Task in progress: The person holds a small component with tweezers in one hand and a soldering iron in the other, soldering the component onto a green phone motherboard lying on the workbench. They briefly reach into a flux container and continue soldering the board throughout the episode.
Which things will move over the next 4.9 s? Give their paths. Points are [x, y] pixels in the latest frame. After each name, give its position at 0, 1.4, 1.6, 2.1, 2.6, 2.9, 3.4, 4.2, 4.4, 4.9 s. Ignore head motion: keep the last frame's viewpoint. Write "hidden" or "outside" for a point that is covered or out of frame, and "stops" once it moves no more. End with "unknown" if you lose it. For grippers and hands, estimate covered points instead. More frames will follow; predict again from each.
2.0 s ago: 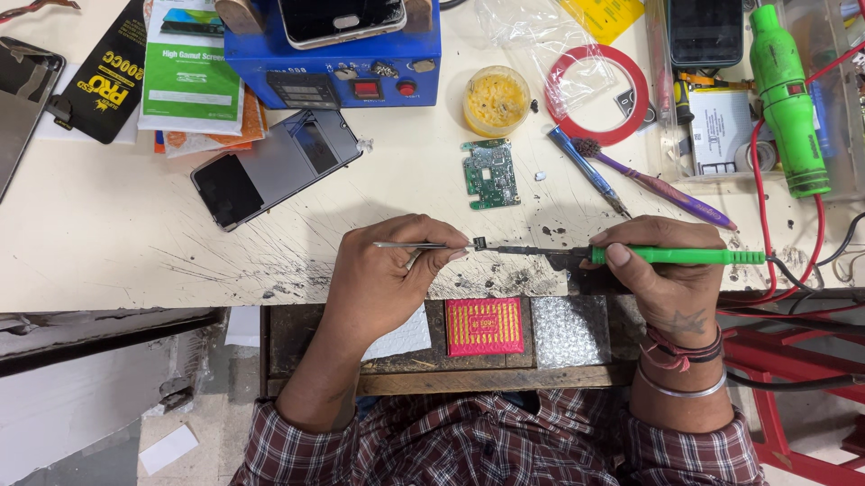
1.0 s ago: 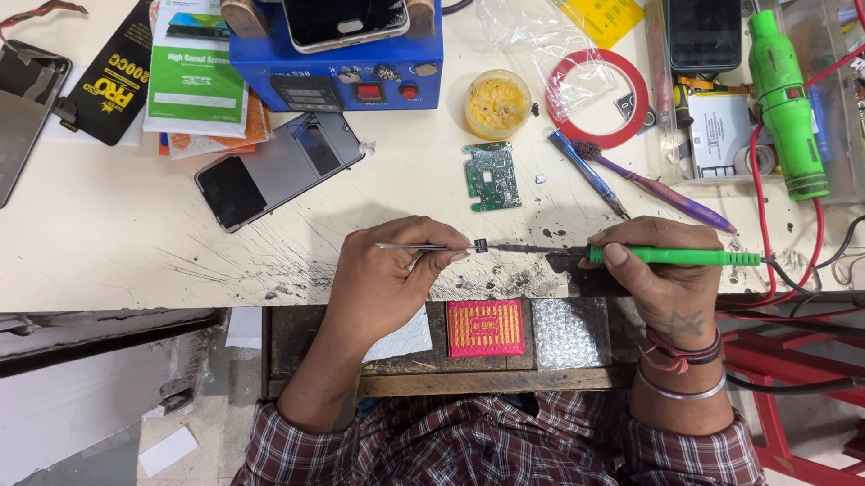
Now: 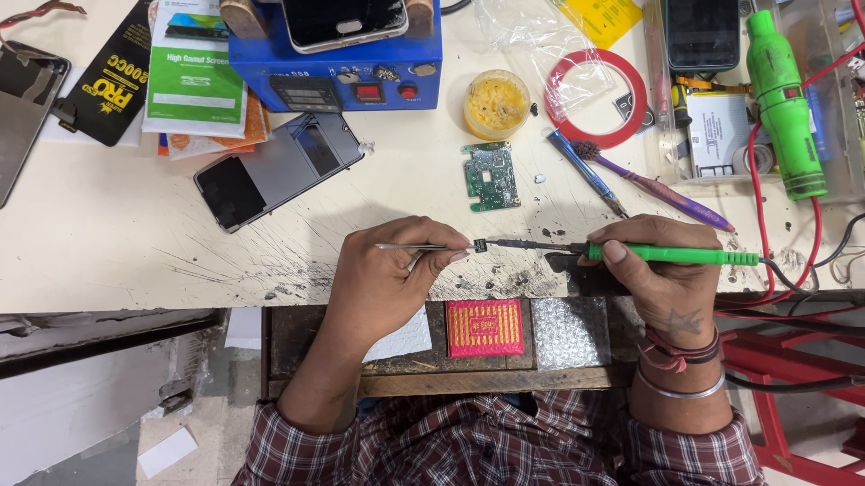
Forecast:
metal tweezers: [423, 247] [423, 245] [424, 246] [425, 245] [420, 229] [426, 231] [420, 232] [423, 244] stops

